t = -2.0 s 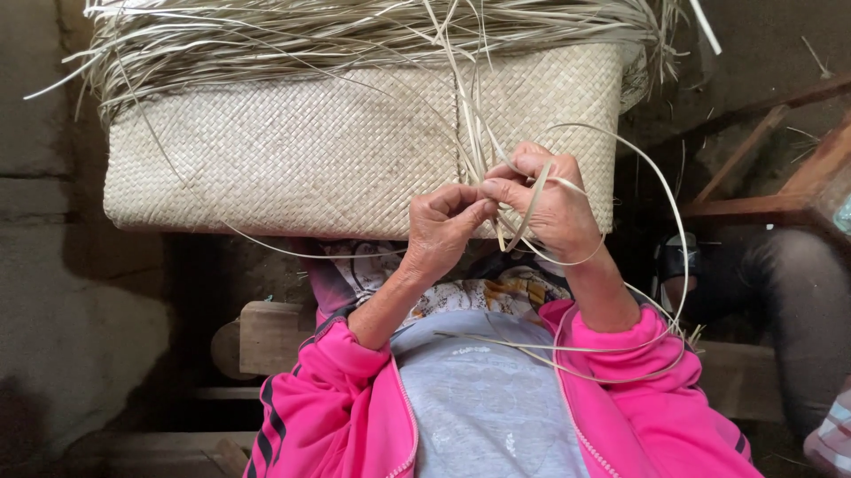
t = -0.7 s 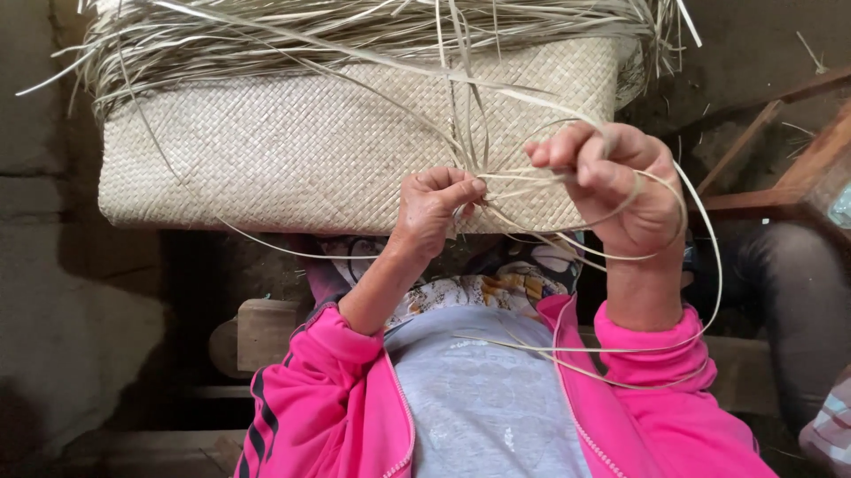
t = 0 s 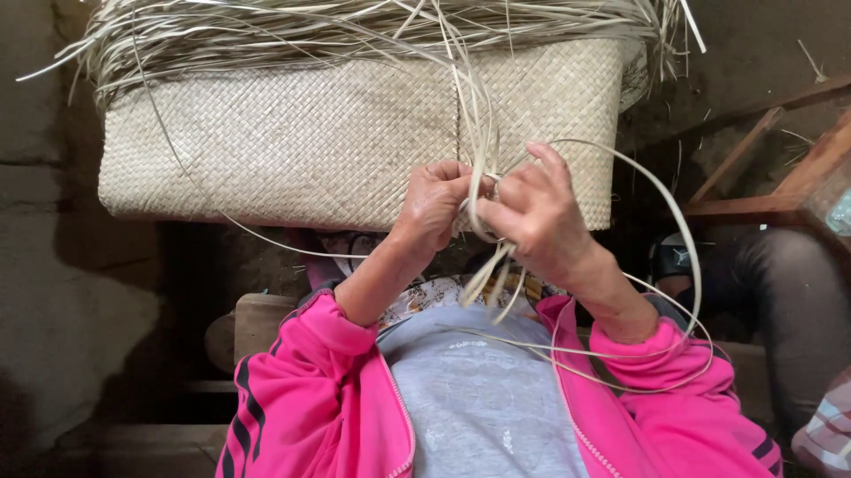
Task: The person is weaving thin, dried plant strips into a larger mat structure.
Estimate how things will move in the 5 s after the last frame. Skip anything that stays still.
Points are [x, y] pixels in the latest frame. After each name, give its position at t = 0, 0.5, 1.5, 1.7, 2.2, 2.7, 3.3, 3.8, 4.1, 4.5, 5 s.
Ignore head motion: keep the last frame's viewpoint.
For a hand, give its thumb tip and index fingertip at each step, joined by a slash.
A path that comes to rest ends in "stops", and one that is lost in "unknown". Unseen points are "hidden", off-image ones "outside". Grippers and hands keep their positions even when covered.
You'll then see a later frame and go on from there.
bunch of thin dried plant strips: [481, 197] [483, 196] [511, 200] [504, 202] [507, 205] [512, 212] [507, 209] [501, 213] [501, 213] [510, 213] [516, 212]
left hand: [495, 186]/[486, 185] [491, 178]/[481, 181] [489, 186]/[480, 185] [449, 179]/[449, 174] [493, 232]/[488, 172] [538, 229]/[511, 182] [508, 213]/[503, 189] [508, 211]/[500, 201] [511, 211]/[501, 172] [455, 211]/[461, 189] [508, 213]/[507, 205]
right hand: [468, 210]/[478, 206] [468, 203]/[474, 205] [625, 112]/[629, 170] [625, 111]/[631, 168] [620, 120]/[628, 176] [600, 139]/[605, 192] [660, 149]/[658, 194] [680, 180]/[689, 227] [669, 189]/[681, 234] [652, 179]/[658, 220] [583, 191]/[611, 237]

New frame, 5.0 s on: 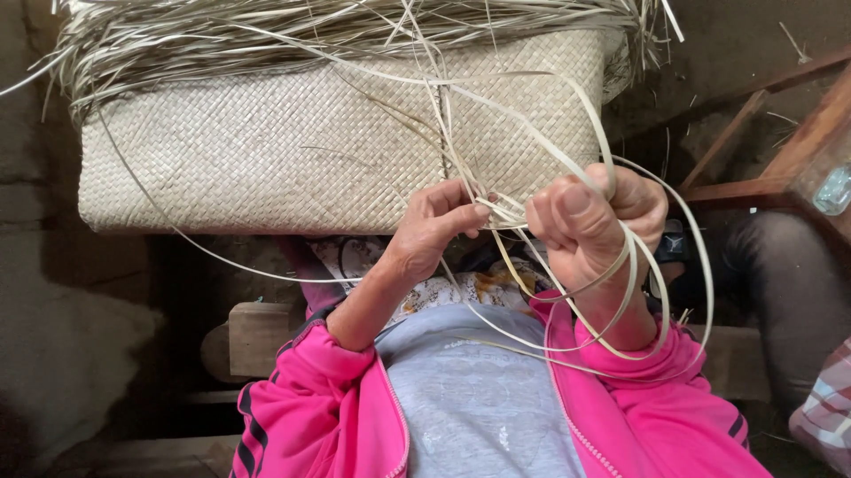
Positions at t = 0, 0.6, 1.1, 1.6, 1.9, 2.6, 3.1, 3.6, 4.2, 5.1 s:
bunch of thin dried plant strips: [500, 210] [496, 211] [487, 200] [467, 192] [469, 191] [391, 144] [198, 148] [487, 199] [386, 184] [446, 193]
left hand: [493, 210]/[492, 202] [494, 205]/[493, 183] [483, 189]/[480, 183] [487, 170]/[488, 162] [476, 191]/[486, 207] [228, 135]/[236, 145] [112, 230]/[89, 191] [481, 205]/[484, 228] [181, 184]/[182, 184] [399, 215]/[409, 211]
right hand: [563, 185]/[594, 231] [497, 243]/[527, 178] [501, 196]/[510, 174] [450, 232]/[461, 189] [464, 220]/[472, 173] [561, 118]/[554, 124] [581, 129]/[597, 103] [499, 160]/[483, 199] [600, 113]/[589, 143] [604, 136]/[584, 170]

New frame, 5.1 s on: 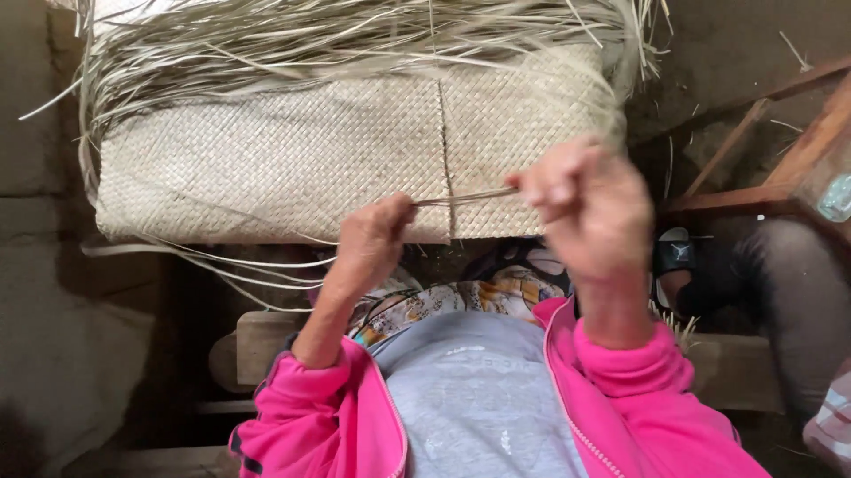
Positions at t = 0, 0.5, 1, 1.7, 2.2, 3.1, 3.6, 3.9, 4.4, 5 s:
bunch of thin dried plant strips: [445, 200] [447, 206] [473, 225] [475, 222] [476, 227] [475, 223] [482, 225] [474, 216] [482, 209] [501, 222]
left hand: [401, 223]/[410, 219] [444, 208]/[452, 226] [457, 206]/[474, 221] [478, 221]/[474, 218] [466, 212]/[469, 215] [472, 210]/[472, 213] [479, 228]/[480, 228] [460, 213]/[463, 214] [460, 205]/[461, 205] [456, 206]/[453, 206]
right hand: [594, 144]/[576, 177] [517, 163]/[507, 165] [483, 194]/[494, 206] [477, 210]/[486, 216] [487, 207]/[486, 216] [471, 229]/[472, 252] [481, 211]/[485, 232] [527, 189]/[509, 203] [505, 201]/[503, 202] [550, 179]/[549, 187]

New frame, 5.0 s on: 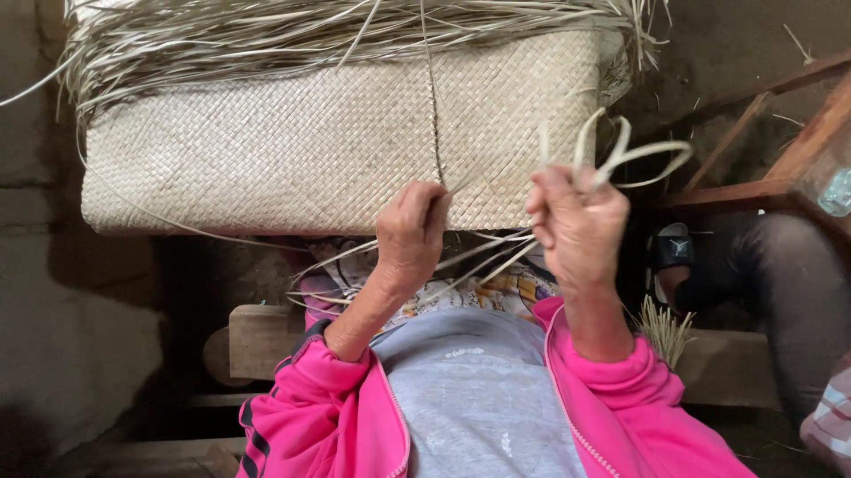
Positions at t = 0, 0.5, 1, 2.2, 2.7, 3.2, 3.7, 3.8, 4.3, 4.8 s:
bunch of thin dried plant strips: [492, 212] [487, 215] [480, 215] [471, 205] [467, 204] [460, 218] [464, 204] [465, 204] [462, 204] [470, 208]
left hand: [447, 196]/[444, 196] [476, 220]/[479, 223] [462, 204]/[464, 208] [461, 197]/[461, 197] [464, 199]/[461, 201] [457, 197]/[460, 195] [463, 196]/[462, 198] [464, 199]/[462, 203] [447, 188]/[449, 191] [481, 197]/[479, 196]
right hand: [542, 168]/[541, 177] [486, 180]/[486, 192] [485, 215]/[475, 207] [479, 211]/[500, 177] [467, 206]/[472, 199] [477, 202]/[475, 182] [465, 204]/[466, 203] [466, 206]/[466, 208] [491, 189]/[477, 203] [473, 207]/[469, 229]

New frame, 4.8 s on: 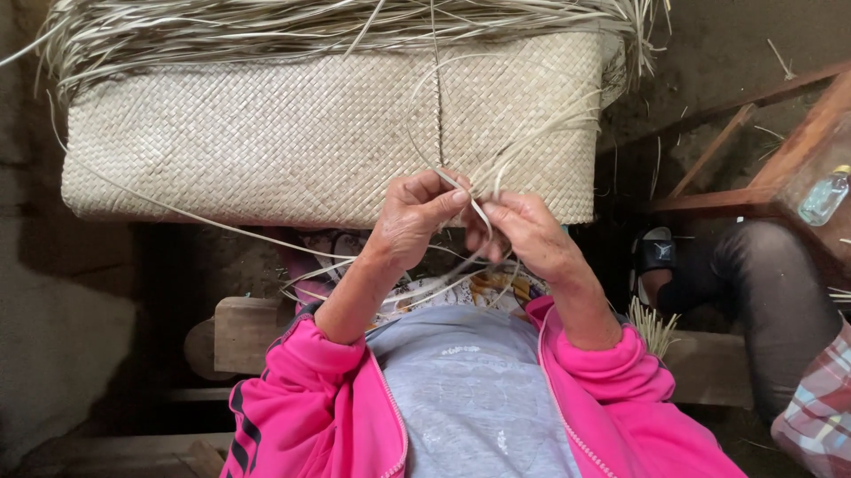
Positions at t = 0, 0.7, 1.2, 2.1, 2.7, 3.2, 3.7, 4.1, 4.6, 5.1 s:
left hand: [490, 194]/[487, 192] [470, 188]/[470, 182] [461, 192]/[461, 188] [471, 192]/[471, 190] [486, 199]/[482, 199] [484, 201]/[476, 205] [474, 195]/[465, 203] [475, 194]/[469, 203] [472, 196]/[468, 203] [479, 206]/[474, 207]
right hand: [478, 204]/[472, 226] [483, 200]/[488, 192] [518, 178]/[522, 172] [487, 198]/[496, 186] [483, 205]/[510, 166] [479, 210]/[516, 149] [496, 197]/[504, 188] [489, 181]/[499, 181] [525, 192]/[514, 184] [514, 184]/[489, 174]

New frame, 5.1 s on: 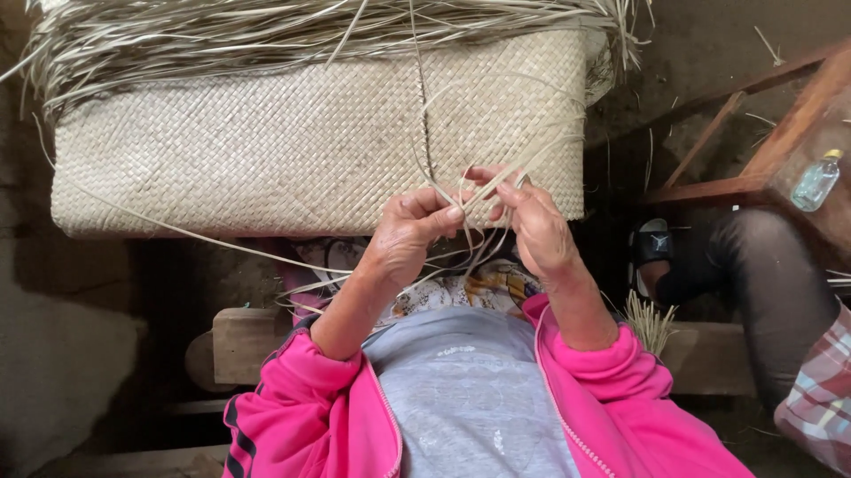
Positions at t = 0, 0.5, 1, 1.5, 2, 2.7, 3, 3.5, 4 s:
right hand: [500, 186]/[475, 176] [483, 180]/[452, 171] [498, 188]/[471, 176] [479, 198]/[480, 198] [554, 181]/[549, 199] [479, 198]/[494, 200] [477, 204]/[483, 202] [473, 213]/[468, 197] [481, 210]/[492, 186]

